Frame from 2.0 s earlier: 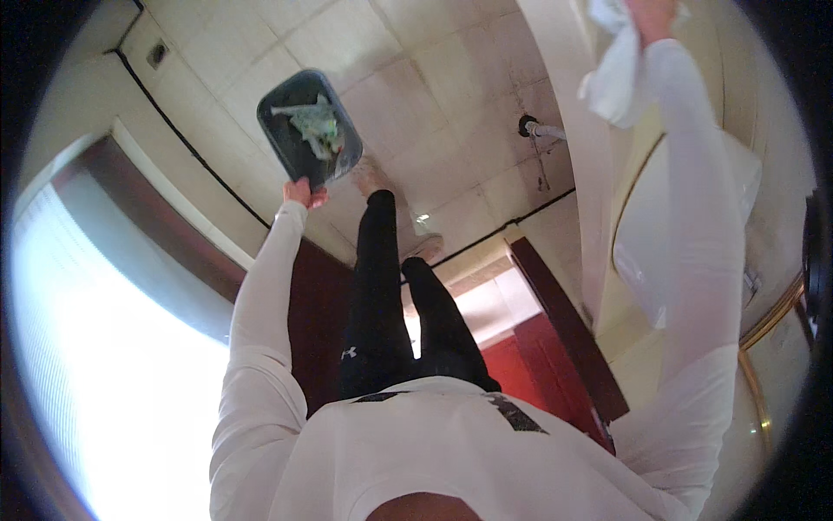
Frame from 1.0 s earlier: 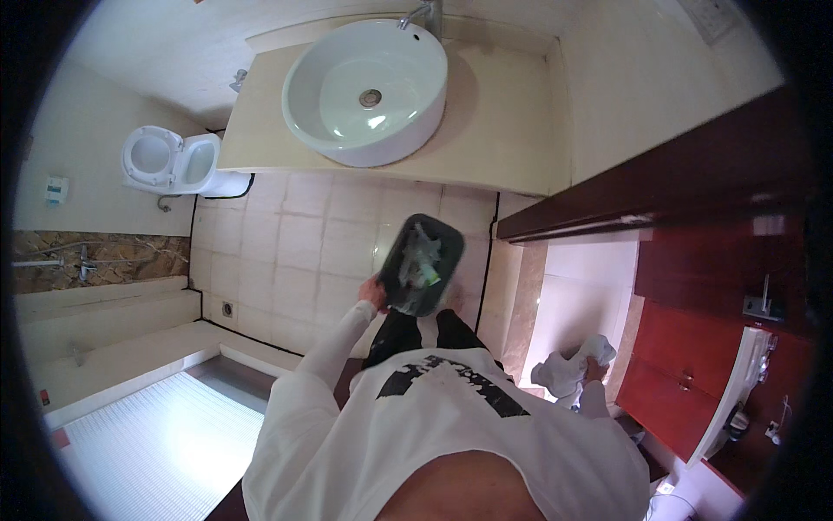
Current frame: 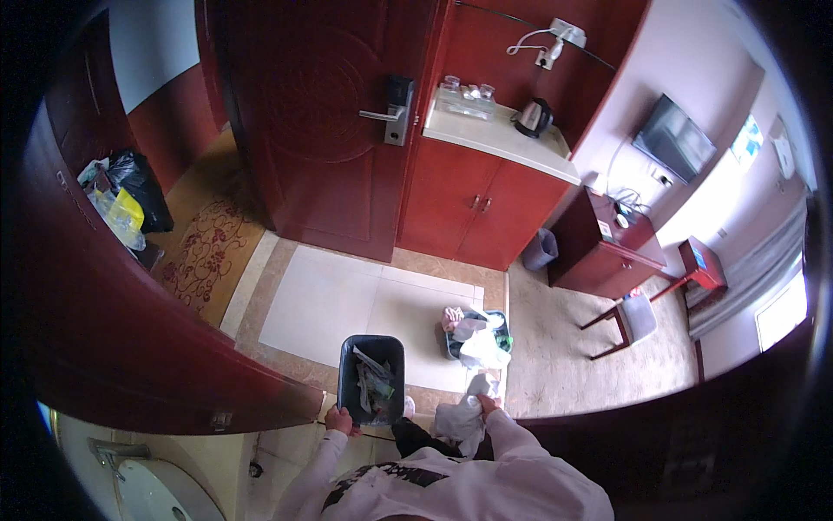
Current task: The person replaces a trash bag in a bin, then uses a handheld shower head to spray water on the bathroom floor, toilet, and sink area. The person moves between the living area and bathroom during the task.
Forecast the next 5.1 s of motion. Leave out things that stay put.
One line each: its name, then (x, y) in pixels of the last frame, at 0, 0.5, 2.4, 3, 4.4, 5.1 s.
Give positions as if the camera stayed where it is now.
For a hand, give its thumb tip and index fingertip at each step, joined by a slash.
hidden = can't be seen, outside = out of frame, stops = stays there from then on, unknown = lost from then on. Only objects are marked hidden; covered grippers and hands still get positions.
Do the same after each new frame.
dark plastic trash bin: (372, 379) (334, 343) (420, 304) (408, 293) (394, 272) (404, 274)
clear plastic bag with trash: (374, 380) (332, 346) (431, 327) (406, 309) (387, 279) (404, 260)
white cloth: (465, 417) (450, 333) (192, 235) stops
left hand: (343, 407)/(341, 408) (342, 392)/(340, 395) (392, 283)/(394, 290) (376, 288)/(379, 289) (344, 266)/(353, 268) (398, 228)/(403, 221)
right hand: (476, 393)/(484, 390) (474, 320)/(459, 334) (451, 343)/(451, 345) (431, 315)/(430, 315) (419, 288)/(422, 286) (438, 253)/(439, 255)

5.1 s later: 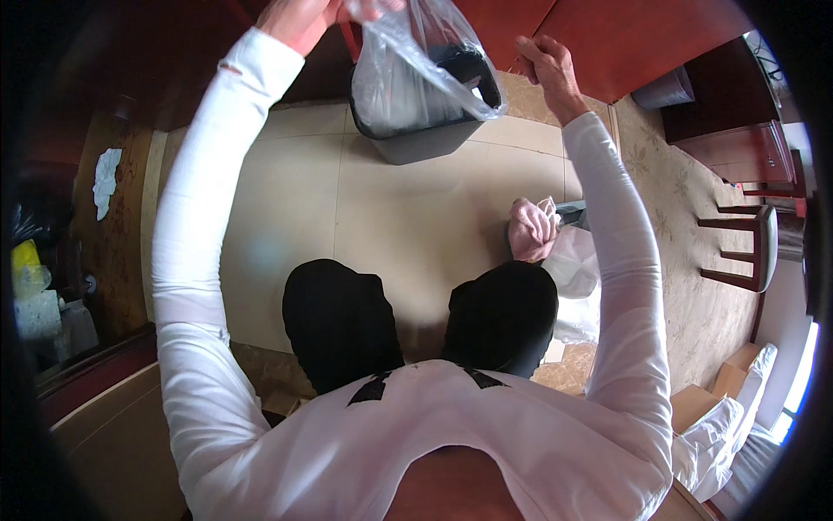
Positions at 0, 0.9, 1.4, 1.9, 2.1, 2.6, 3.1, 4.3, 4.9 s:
clear plastic bag with trash: (416, 68) hidden hidden hidden hidden (602, 116) stops
empty translucent bin liner: hidden hidden hidden hidden hidden hidden (596, 227) (658, 228) (617, 235)
bundle of white plastic bags: (573, 258) (573, 258) (573, 258) (586, 216) (587, 218) (584, 220) (578, 220) (591, 209) (575, 220)

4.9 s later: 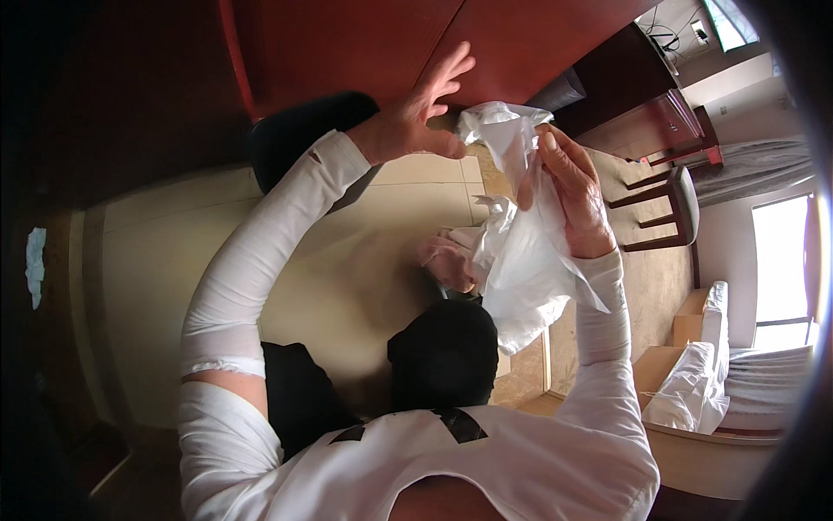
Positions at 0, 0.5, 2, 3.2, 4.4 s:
empty translucent bin liner: (534, 241) (505, 202) (487, 208) (467, 215) (485, 218)
left hand: (472, 155)/(466, 55) (466, 134)/(471, 131) (432, 83)/(447, 105) (439, 127)/(462, 122) (469, 120)/(453, 128)
right hand: (554, 138)/(529, 146) (557, 103)/(507, 117) (517, 155)/(496, 139) (491, 146)/(487, 152) (495, 144)/(490, 152)

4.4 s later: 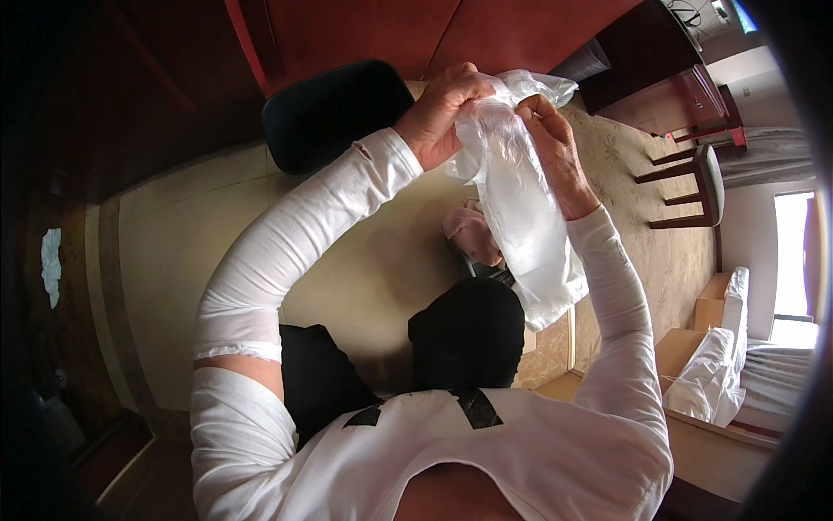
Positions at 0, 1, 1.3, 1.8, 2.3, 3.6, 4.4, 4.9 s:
empty translucent bin liner: (514, 189) (517, 171) (518, 145) (651, 42) hidden (364, 150) (348, 146) (340, 144)
left hand: (494, 84)/(478, 93) (489, 103)/(480, 122) (441, 141)/(442, 136) unknown
right hand: (523, 111)/(517, 120) (571, 159)/(569, 152) (579, 142)/(587, 139) (659, 94)/(665, 79) outside (454, 132)/(451, 114) (434, 98)/(445, 67) (410, 117)/(405, 101)

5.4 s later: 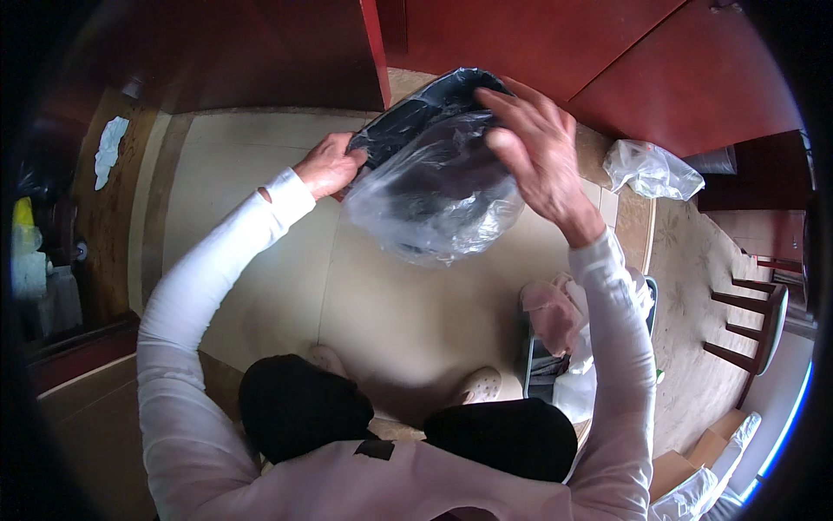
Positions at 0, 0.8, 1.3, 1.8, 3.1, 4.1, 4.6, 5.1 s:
dark plastic trash bin: (436, 159) (419, 136) stops
empty translucent bin liner: (433, 182) (437, 128) (440, 116) (440, 118) (434, 138) (438, 133) (437, 144) (433, 152)
left hand: (364, 151)/(368, 156) (420, 192)/(373, 146) (437, 190)/(448, 197) (436, 196)/(445, 210) (437, 245)/(446, 259) (433, 202)/(437, 209) (420, 212)/(429, 206) (398, 226)/(385, 213)
right hand: (493, 136)/(495, 99) (452, 244)/(452, 238) (452, 233)/(460, 227) (439, 190)/(429, 188) (436, 196)/(432, 199) (447, 202)/(442, 206) (441, 213)/(437, 216) (444, 238)/(444, 243)

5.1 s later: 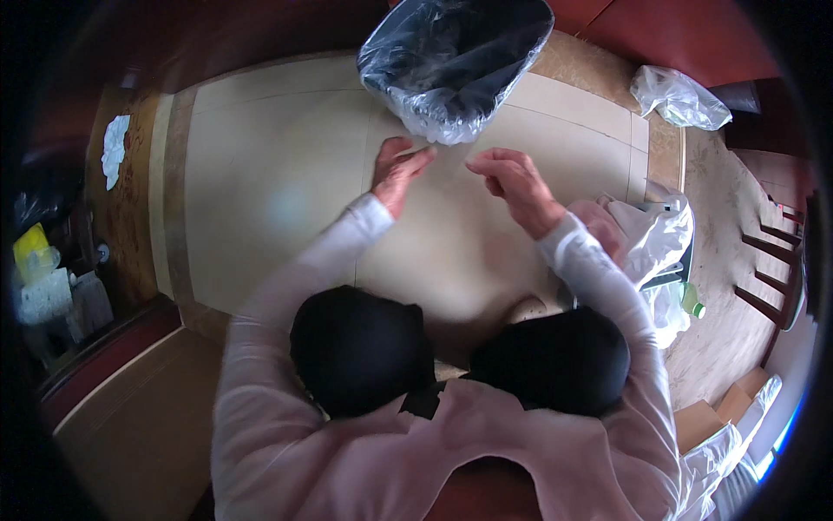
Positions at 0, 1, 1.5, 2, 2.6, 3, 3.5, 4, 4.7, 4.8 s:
dark plastic trash bin: (454, 65) (486, 81) (494, 484) hidden hidden hidden outside outside (277, 510) (275, 506)
empty translucent bin liner: (454, 73) (486, 84) (498, 446) hidden hidden hidden outside outside (278, 508) (276, 505)
left hand: (425, 154)/(410, 144) (375, 504)/(368, 495) outside/(464, 510) outside outside outside/(504, 519) outside outside outside outside
right hand: (476, 160)/(477, 166) (510, 157)/(509, 181) (672, 461)/(670, 398) unknown

